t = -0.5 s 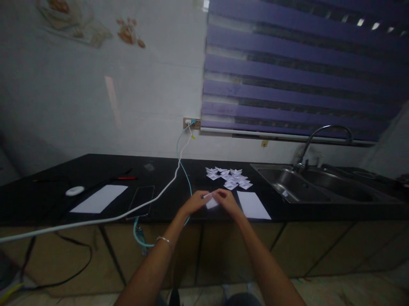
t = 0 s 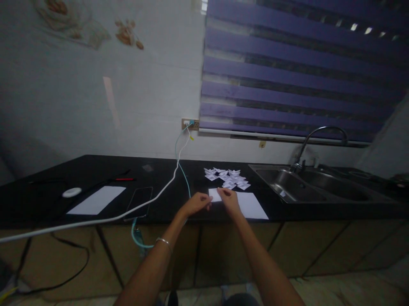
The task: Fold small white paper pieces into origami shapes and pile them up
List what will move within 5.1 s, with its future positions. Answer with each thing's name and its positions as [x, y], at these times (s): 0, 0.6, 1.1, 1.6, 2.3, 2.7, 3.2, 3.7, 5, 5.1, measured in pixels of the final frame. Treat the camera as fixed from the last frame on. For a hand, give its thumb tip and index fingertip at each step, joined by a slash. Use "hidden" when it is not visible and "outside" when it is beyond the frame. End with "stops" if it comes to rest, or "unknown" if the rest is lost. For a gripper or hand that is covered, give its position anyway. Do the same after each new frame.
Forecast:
small white folded origami paper: [215, 196] [210, 188] [210, 190] [210, 190] [211, 193] [211, 194] [211, 196] stops
left hand: [213, 198]/[210, 208] [209, 192]/[207, 200] [206, 191]/[207, 187] [206, 189]/[206, 188] [208, 190]/[207, 189] [208, 191]/[209, 192] [209, 192]/[210, 195] [213, 195]/[214, 197] [211, 195]/[212, 200] [211, 195]/[211, 200]

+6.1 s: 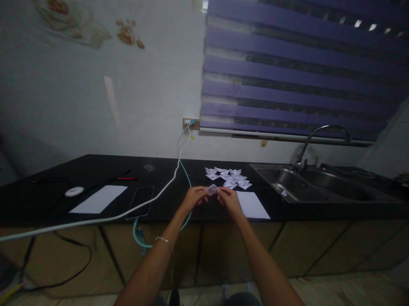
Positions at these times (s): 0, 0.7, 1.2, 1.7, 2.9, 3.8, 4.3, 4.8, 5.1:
left hand: [209, 190]/[211, 190] [209, 194]/[209, 192] [208, 193]/[209, 191] [207, 192]/[208, 191] [213, 192]/[214, 200] stops

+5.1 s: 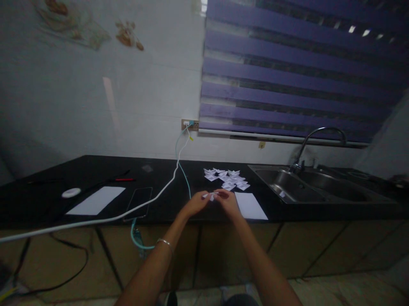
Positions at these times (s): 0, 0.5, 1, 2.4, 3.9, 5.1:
left hand: [211, 195]/[211, 200] [211, 195]/[210, 203] [209, 191]/[209, 203] [212, 197]/[214, 203] [210, 196]/[210, 190] [214, 200]/[212, 206]

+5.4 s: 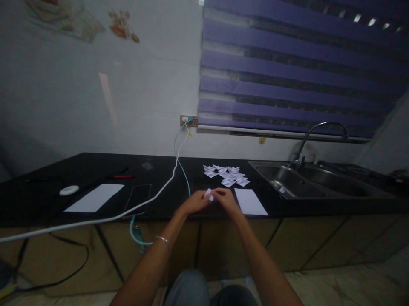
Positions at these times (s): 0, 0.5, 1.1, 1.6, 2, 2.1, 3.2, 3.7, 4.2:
left hand: [212, 193]/[210, 203] [211, 192]/[212, 198] [206, 185]/[208, 187] [211, 192]/[206, 189] [211, 193]/[209, 190] [211, 193]/[209, 190] [209, 191]/[210, 195] stops

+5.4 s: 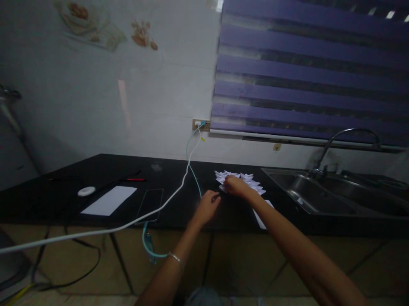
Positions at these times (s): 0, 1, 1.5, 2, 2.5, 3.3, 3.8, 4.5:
white rectangular paper sheet: [262, 216] [262, 216] [262, 216] [267, 213] [265, 212] [250, 195] [224, 205] [223, 210]
left hand: [220, 198]/[221, 194] [219, 201]/[221, 204] [221, 201]/[222, 204] [220, 201]/[221, 203] [220, 200]/[222, 203] [216, 189]/[221, 194] unknown
right hand: [227, 188]/[225, 189] [227, 183]/[226, 181] [276, 237]/[264, 217] [278, 229]/[272, 228] [275, 225]/[275, 227] [270, 183]/[267, 188] [233, 191]/[230, 197] [229, 192]/[227, 197]

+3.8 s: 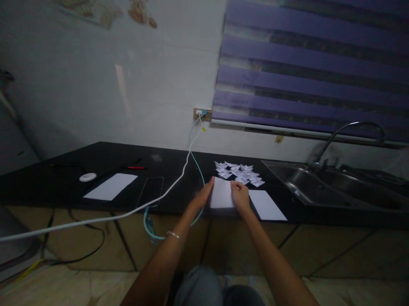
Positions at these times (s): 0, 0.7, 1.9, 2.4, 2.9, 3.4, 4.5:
white rectangular paper sheet: [223, 194] [225, 200] [221, 193] [221, 192] [220, 192] [220, 193] [228, 187]
right hand: [232, 182]/[230, 188] [228, 183]/[227, 187] [225, 184]/[223, 190] [222, 187]/[221, 192] [222, 189]/[222, 193] [221, 189]/[222, 193] [227, 184]/[226, 186]

